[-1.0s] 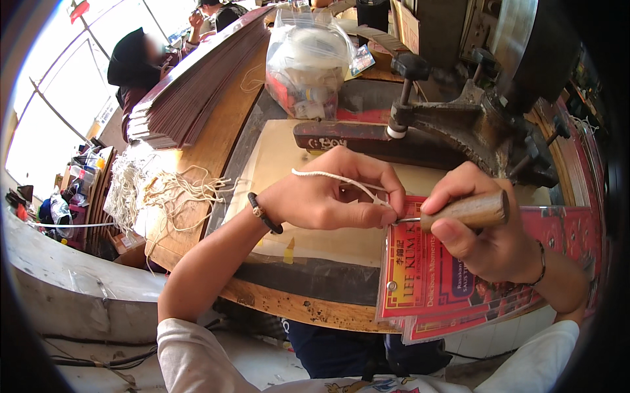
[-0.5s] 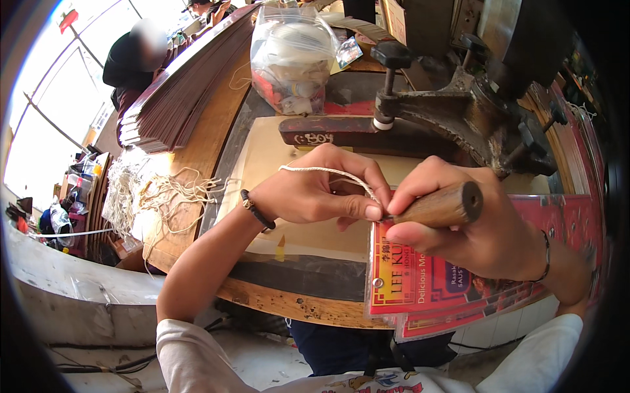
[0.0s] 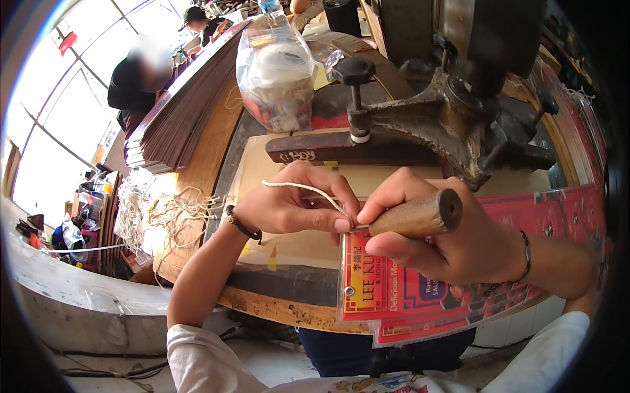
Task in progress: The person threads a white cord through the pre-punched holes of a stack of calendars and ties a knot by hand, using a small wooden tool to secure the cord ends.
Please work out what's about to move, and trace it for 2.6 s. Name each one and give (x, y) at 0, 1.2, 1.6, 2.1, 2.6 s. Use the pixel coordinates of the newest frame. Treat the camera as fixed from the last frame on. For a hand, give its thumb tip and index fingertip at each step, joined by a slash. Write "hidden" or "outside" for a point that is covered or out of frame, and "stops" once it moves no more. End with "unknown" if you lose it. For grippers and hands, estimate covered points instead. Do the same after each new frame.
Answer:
wooden-handled awl: (413, 217) (416, 213) (422, 207) (425, 206) (431, 204)
left hand: (345, 229)/(353, 218) (347, 236)/(366, 205) (348, 240)/(363, 199) (348, 220)/(354, 186) (327, 200)/(337, 184)
right hand: (369, 253)/(375, 228) (376, 246)/(384, 232) (391, 233)/(391, 224) (403, 236)/(390, 208) (408, 226)/(399, 203)

